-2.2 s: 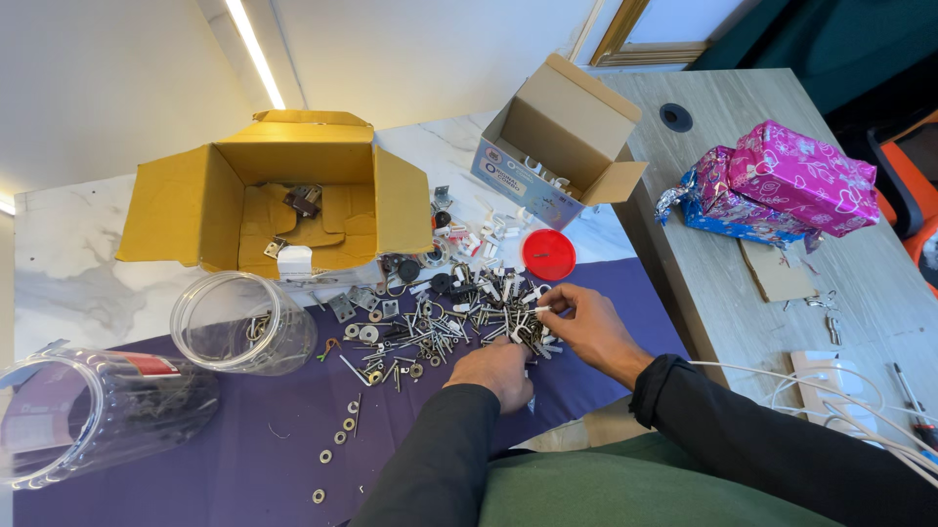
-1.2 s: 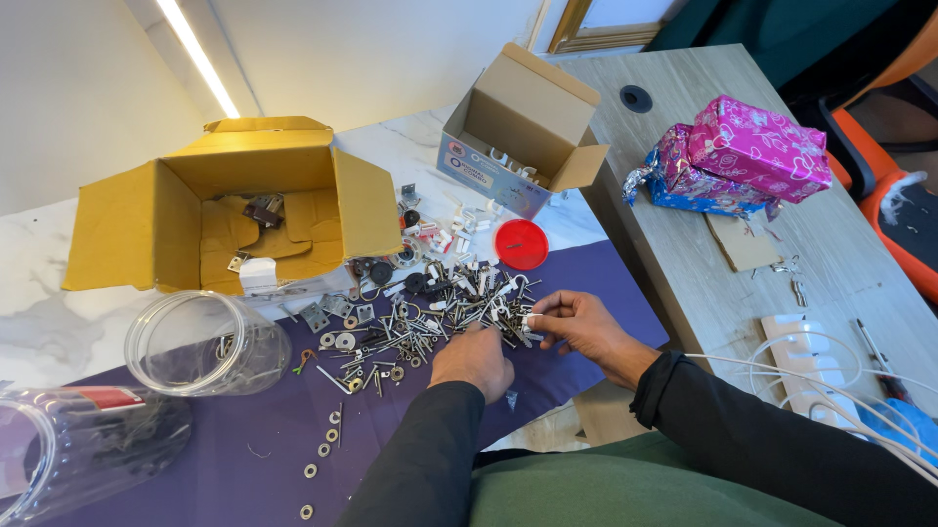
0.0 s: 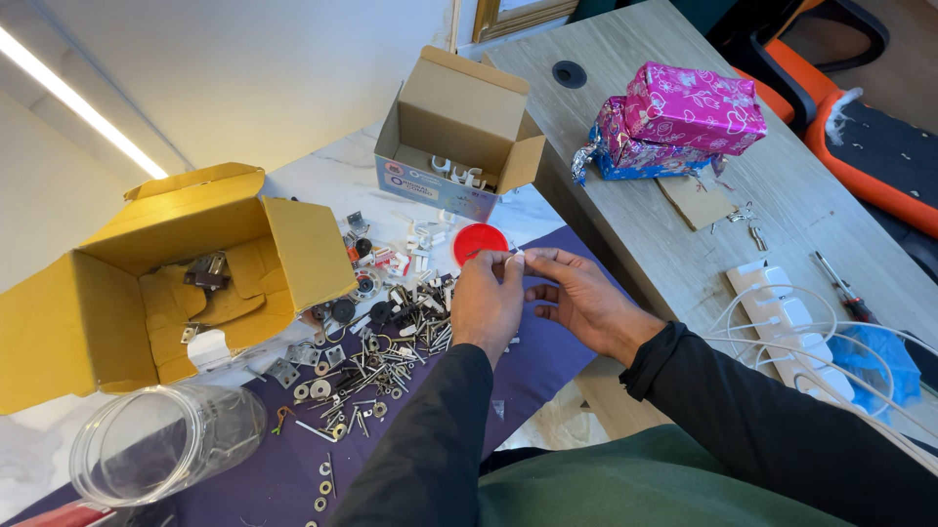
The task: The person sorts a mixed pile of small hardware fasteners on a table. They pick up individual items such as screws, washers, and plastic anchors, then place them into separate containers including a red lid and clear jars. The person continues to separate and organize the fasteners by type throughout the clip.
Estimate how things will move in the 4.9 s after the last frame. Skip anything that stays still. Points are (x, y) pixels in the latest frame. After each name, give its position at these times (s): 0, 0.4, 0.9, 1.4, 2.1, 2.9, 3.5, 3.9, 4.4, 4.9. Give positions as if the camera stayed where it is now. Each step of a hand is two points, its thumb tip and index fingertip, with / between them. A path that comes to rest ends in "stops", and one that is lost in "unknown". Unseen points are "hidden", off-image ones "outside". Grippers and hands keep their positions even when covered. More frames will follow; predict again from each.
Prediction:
white plastic cable clip: (517, 253) (521, 216) (487, 181) (458, 151) hidden hidden hidden hidden hidden hidden
left hand: (518, 257)/(511, 265) (521, 214)/(515, 213) (483, 165)/(482, 161) (479, 180)/(476, 167) (485, 196)/(475, 174) (431, 331)/(432, 322) (467, 329)/(461, 323) (418, 331)/(408, 315) (375, 374)/(350, 360) (372, 375)/(355, 352)
right hand: (532, 257)/(525, 261) (540, 251)/(528, 256) (529, 294)/(525, 301) (528, 299)/(525, 307) (526, 303)/(525, 314) (496, 311)/(487, 304) (468, 321)/(461, 318) (463, 324)/(452, 303) (423, 341)/(413, 332) (414, 362)/(392, 351)

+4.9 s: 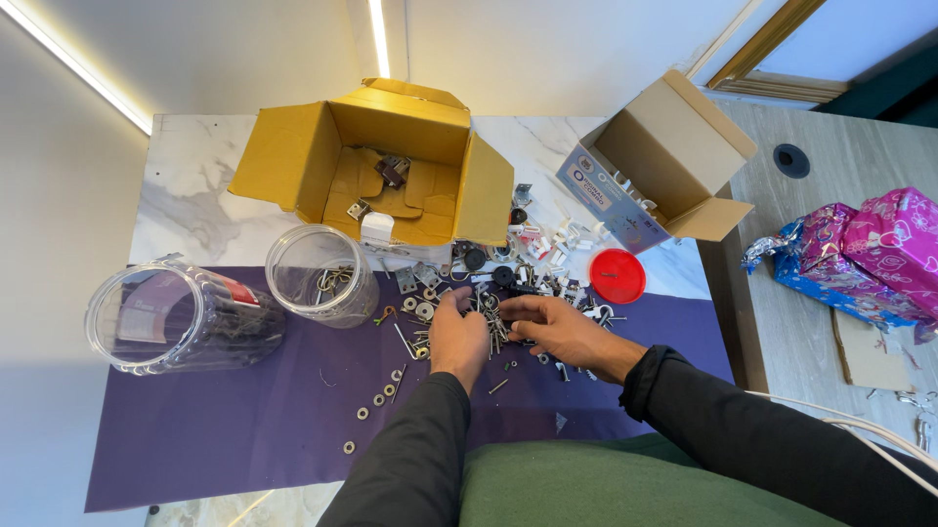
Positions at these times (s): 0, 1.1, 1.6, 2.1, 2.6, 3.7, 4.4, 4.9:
white cable clip with nail: hidden hidden (507, 313) (513, 304) (515, 304) (538, 301) (565, 289) (601, 269)
left hand: (471, 318)/(464, 292) (505, 318)/(490, 298) (498, 301)/(501, 297) (505, 301)/(508, 289) (506, 300)/(506, 286) (533, 297)/(532, 285) (555, 284)/(557, 278) (595, 267)/(594, 257)
right hand: (516, 327)/(499, 308) (510, 326)/(499, 314) (516, 321)/(508, 309) (516, 309)/(518, 295) (514, 307)/(524, 299) (542, 306)/(536, 297) (581, 302)/(566, 295) (619, 278)/(609, 268)

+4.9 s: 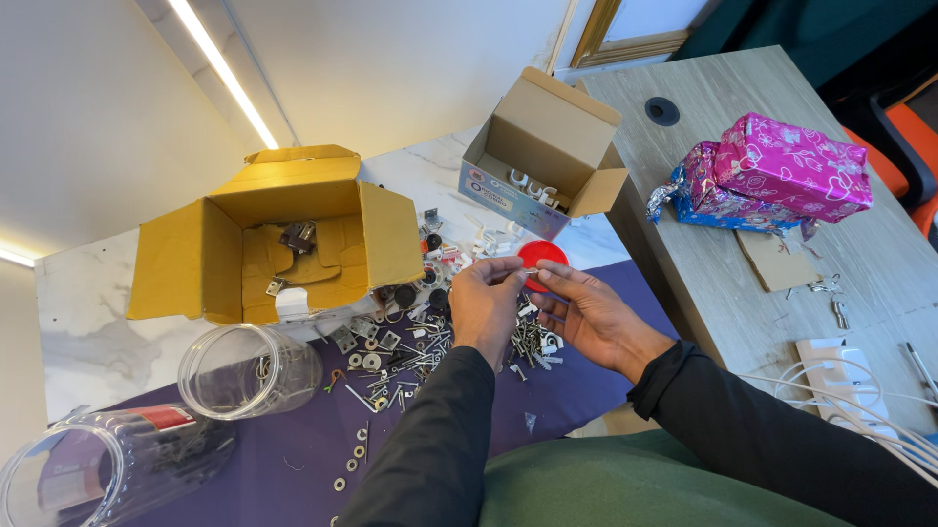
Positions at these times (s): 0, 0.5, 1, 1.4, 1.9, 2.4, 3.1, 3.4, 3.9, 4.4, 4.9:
white cable clip with nail: (529, 271) (504, 267) (478, 279) (466, 280) (464, 287) (450, 292) (592, 174) hidden hidden hidden hidden
left hand: (522, 272)/(519, 261) (492, 272)/(496, 260) (468, 288)/(467, 288) (457, 288)/(455, 288) (456, 293)/(453, 287) (443, 298)/(442, 305) (482, 290)/(486, 288) (467, 286)/(472, 287) (413, 310)/(426, 322) (400, 332)/(417, 349) (398, 353)/(410, 370)
right hand: (548, 273)/(537, 266) (528, 261)/(518, 267) (494, 275)/(483, 278) (483, 283)/(473, 275) (479, 288)/(471, 282) (462, 287)/(459, 296) (609, 180)/(599, 178) (576, 229)/(566, 225) (498, 290)/(488, 295) (466, 328)/(461, 316) (459, 342)/(449, 330)

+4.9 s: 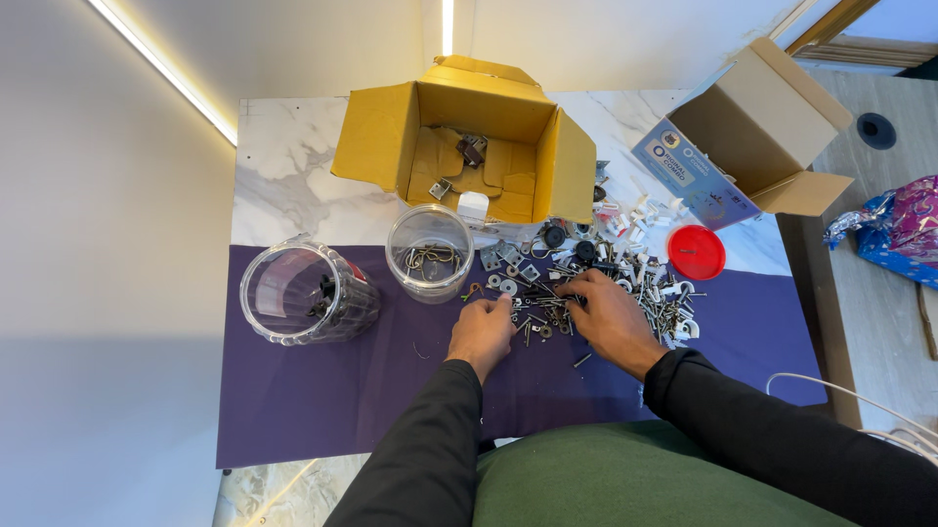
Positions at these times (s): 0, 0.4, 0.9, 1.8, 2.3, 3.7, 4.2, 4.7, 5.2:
small thin metal nail: hidden hidden hidden hidden (537, 307) (585, 292) (707, 269) (698, 255) (698, 255)
left hand: (507, 295)/(507, 316) (521, 321)/(510, 324) (526, 321)/(528, 321) (514, 325)/(514, 324) (513, 328)/(513, 326) (549, 334)/(548, 332) (595, 315)/(594, 315) (547, 300)/(540, 305) (503, 312)/(491, 321)
right hand: (567, 305)/(559, 292) (567, 304)/(566, 286) (552, 318)/(561, 303) (544, 312)/(546, 301) (545, 315)/(544, 305) (583, 295)/(587, 295) (701, 274)/(710, 272) (680, 274)/(685, 267) (574, 302)/(571, 288)

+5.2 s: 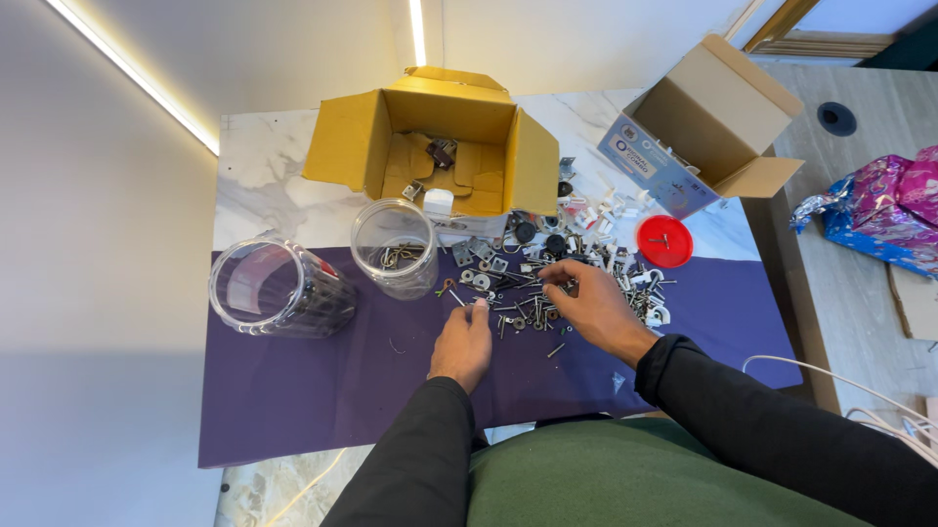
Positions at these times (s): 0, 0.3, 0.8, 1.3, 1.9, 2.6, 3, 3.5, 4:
small metal washer: hidden (505, 315) (470, 338) (480, 330) hidden hidden hidden hidden hidden
left hand: (478, 301)/(470, 312) (465, 311)/(455, 318) (449, 326)/(446, 342) (460, 302)/(475, 321) (440, 306)/(446, 325) (502, 281)/(512, 300) (495, 262)/(494, 271) (518, 289)/(519, 283) (547, 289)/(546, 278)
right hand: (545, 288)/(543, 275) (509, 317)/(513, 292) (495, 333)/(499, 320) (491, 342)/(482, 327) (482, 356)/(462, 343) (550, 310)/(542, 298) (570, 284)/(586, 256) (576, 284)/(573, 272) (592, 282)/(584, 273)

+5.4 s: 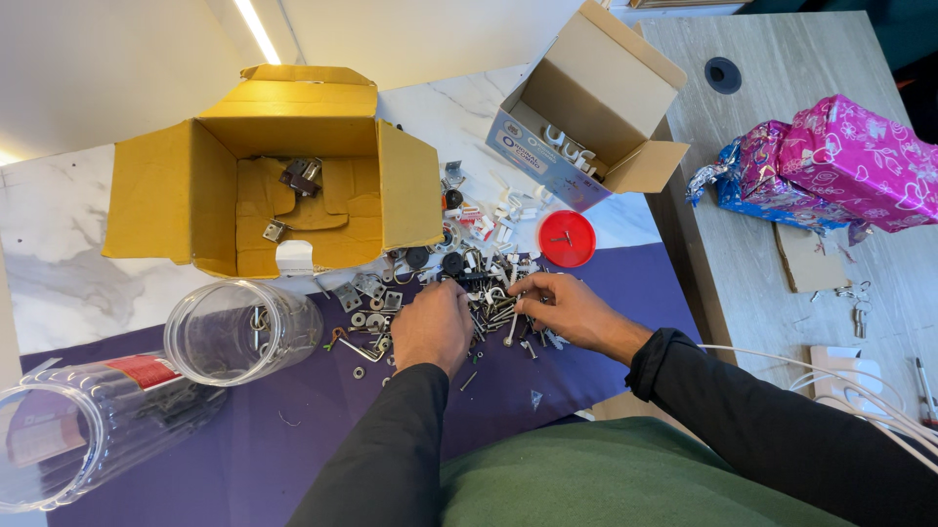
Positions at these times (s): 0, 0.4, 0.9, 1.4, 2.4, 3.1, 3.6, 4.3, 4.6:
small white clip with nail: (516, 297) (506, 289) (518, 285) (555, 292) hidden hidden hidden hidden hidden
left hand: (462, 301)/(457, 303) (505, 289)/(506, 295) (509, 282)/(519, 294) (474, 307)/(474, 312) (466, 329)/(464, 328) (450, 352)/(449, 349) (449, 357)/(452, 356) (450, 338)/(460, 334) (458, 348)/(472, 346)
right hand: (517, 307)/(507, 297) (514, 295)/(510, 290) (529, 291)/(520, 288) (572, 293)/(569, 290) (561, 294)/(555, 295) (519, 338)/(519, 314) (531, 321)/(540, 312) (525, 346)/(526, 335) (522, 364)/(522, 353)

